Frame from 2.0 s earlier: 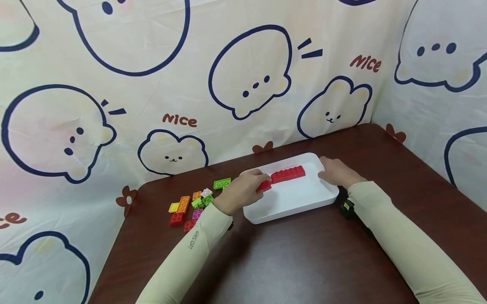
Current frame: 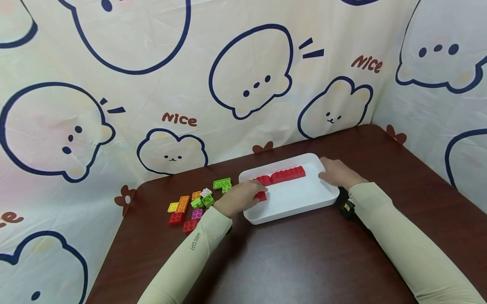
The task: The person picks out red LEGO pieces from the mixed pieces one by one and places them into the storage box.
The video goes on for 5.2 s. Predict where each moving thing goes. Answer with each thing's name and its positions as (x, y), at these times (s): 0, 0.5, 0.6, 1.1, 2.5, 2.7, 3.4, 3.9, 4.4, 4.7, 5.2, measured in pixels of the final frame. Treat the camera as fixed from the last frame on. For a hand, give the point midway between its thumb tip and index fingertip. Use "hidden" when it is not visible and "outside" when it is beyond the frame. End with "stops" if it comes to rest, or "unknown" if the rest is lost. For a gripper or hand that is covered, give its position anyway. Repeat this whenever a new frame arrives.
left hand: (259, 199) (260, 196) (259, 195) (250, 195) (207, 204) (203, 207) (194, 219) (192, 226) (192, 230) stops

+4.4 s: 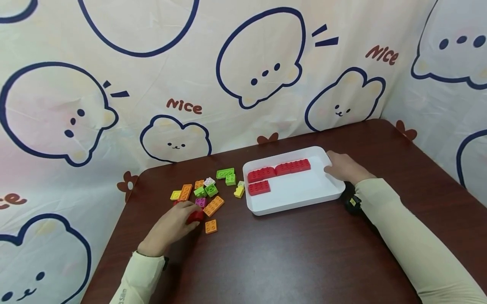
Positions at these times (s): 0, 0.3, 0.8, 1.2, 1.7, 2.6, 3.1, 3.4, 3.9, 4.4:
red square LEGO brick: (196, 216) (196, 217) (196, 219) (196, 220) (197, 220) (205, 216) (220, 211) (229, 208) (237, 204) (247, 200)
left hand: (195, 220) (194, 222) (194, 223) (195, 223) (195, 224) (206, 217) (220, 213) (228, 210) (237, 205) (244, 202)

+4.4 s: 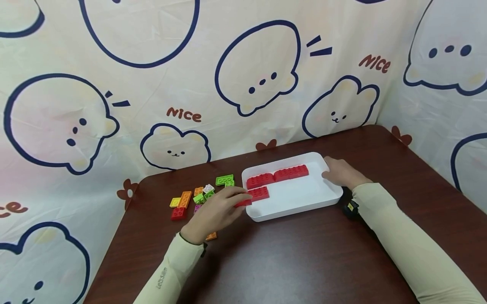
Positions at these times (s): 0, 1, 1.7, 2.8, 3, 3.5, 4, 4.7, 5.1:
red square LEGO brick: (244, 203) (258, 195) (267, 189) (279, 186) (279, 187) (281, 187) (280, 190) stops
left hand: (243, 207) (256, 201) (265, 194) (277, 189) stops

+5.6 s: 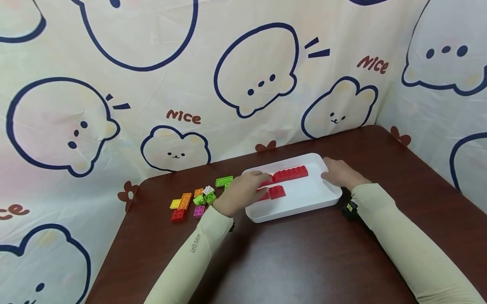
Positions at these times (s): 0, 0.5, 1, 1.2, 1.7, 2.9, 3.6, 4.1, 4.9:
red square LEGO brick: (179, 215) (179, 215) hidden hidden hidden (179, 215) (179, 219) (186, 208) (212, 191)
left hand: (264, 189) (241, 189) (220, 188) (211, 191) (185, 204) (177, 217) (178, 222) (187, 210) (214, 194)

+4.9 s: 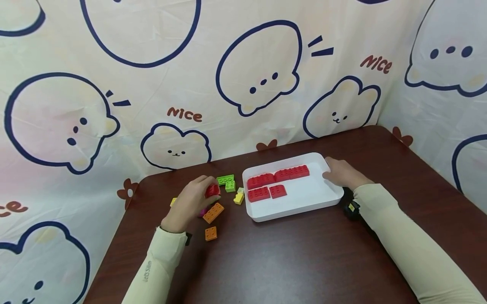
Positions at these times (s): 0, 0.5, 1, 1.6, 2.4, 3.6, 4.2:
red square LEGO brick: (213, 190) (230, 186) (249, 184) (267, 179) (291, 178) (295, 183) hidden
left hand: (215, 193) (232, 188) (249, 188) (266, 184) (289, 180) (293, 187) unknown

